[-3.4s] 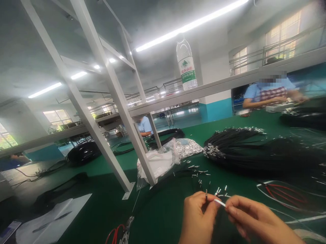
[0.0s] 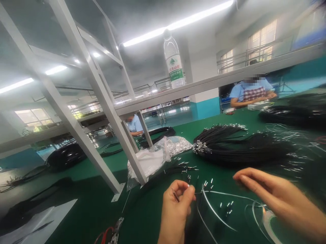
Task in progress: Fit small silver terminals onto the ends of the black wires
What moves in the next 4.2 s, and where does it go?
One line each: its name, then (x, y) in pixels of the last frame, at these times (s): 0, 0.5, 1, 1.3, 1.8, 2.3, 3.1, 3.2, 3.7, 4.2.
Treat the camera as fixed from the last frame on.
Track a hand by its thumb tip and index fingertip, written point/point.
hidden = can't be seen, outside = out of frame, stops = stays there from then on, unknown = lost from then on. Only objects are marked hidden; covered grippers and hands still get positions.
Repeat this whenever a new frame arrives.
thin dark wire with silver tip: (201, 217) (201, 221) (210, 216) (205, 224) (206, 223) (210, 233) (209, 234) (210, 236) (208, 233) (204, 228)
thin white strip with orange section: (213, 209) (219, 192) (206, 198) (208, 207) (204, 199) (212, 200) (206, 203) (206, 205) (213, 188) (202, 169)
left hand: (195, 183)/(189, 191) (193, 185)/(195, 182) (213, 204)/(207, 209) (202, 187)/(194, 197) (198, 182)/(192, 194) (208, 192)/(203, 203) (208, 197)/(204, 212) (211, 202)/(214, 216) (194, 191)/(193, 173) (178, 189)/(174, 168)
right hand: (240, 178)/(236, 184) (212, 197)/(215, 219) (213, 226)/outside (238, 177)/(230, 183) (217, 208)/(213, 215) (223, 202)/(235, 223) (218, 205)/(230, 226) (216, 207)/(230, 231) (240, 176)/(236, 176) (232, 183)/(226, 178)

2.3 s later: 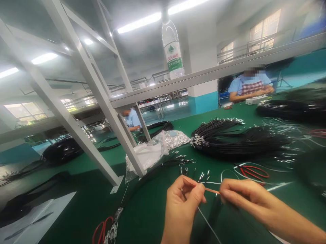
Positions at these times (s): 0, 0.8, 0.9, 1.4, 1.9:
thin dark wire with silver tip: (206, 220) (205, 221) (206, 223) (203, 220) (200, 215)
thin white strip with orange section: (208, 190) (202, 193) (203, 194) (209, 178) (199, 160)
left hand: (204, 182)/(200, 193) (204, 187)/(200, 201) (208, 191)/(210, 204) (190, 181)/(190, 164) (175, 180)/(171, 160)
right hand: (218, 191)/(230, 210) (214, 194)/(224, 213) (212, 196)/(224, 217) (236, 166)/(232, 166) (228, 173)/(222, 168)

